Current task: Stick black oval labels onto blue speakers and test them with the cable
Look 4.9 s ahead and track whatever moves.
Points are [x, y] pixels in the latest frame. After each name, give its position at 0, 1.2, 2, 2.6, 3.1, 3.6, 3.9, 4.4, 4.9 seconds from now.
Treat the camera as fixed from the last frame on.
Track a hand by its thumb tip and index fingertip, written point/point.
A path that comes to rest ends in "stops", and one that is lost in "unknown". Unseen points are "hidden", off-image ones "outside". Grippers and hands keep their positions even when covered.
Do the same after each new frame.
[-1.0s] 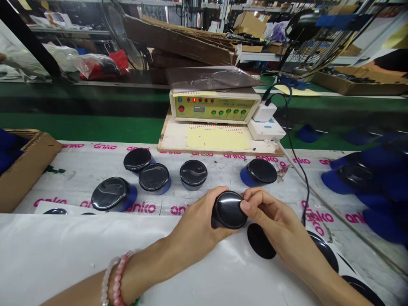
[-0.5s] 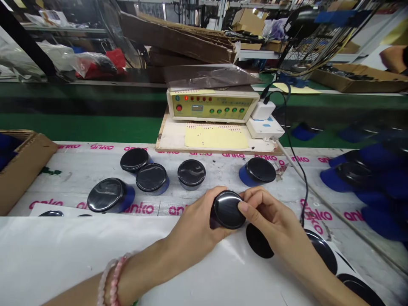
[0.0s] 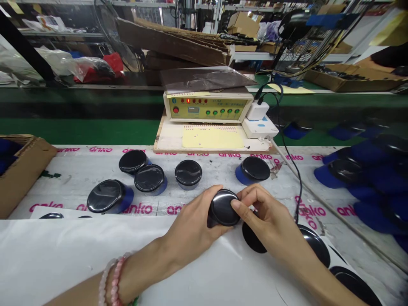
blue speaker with black top: [224, 209] [218, 185] hidden hidden hidden hidden hidden [215, 186] [216, 185]
blue speaker with black top: [252, 171] [252, 171] [256, 176] [257, 176] [257, 176] [260, 178] [260, 177] [251, 175] hidden
black oval label: [254, 238] [340, 173] [261, 173] [262, 174] [263, 173] [262, 175] [262, 174] [253, 172] hidden
blue speaker with black top: [150, 180] [150, 180] [150, 180] [150, 180] [150, 180] [150, 180] [150, 180] [150, 180] [144, 169]
left hand: [232, 222]/[227, 188] [234, 208]/[236, 178] [258, 191]/[250, 163] [259, 192]/[251, 165] [258, 191]/[250, 165] [260, 192]/[254, 165] [262, 192]/[255, 164] [190, 177]/[181, 143] [144, 182]/[144, 151]
right hand: [235, 199]/[245, 210] [369, 163]/[356, 175] [277, 165]/[275, 174] [276, 167]/[278, 177] [276, 168]/[279, 176] [270, 169]/[271, 154] [266, 162]/[253, 167] [237, 181]/[234, 157] [214, 199]/[209, 171]

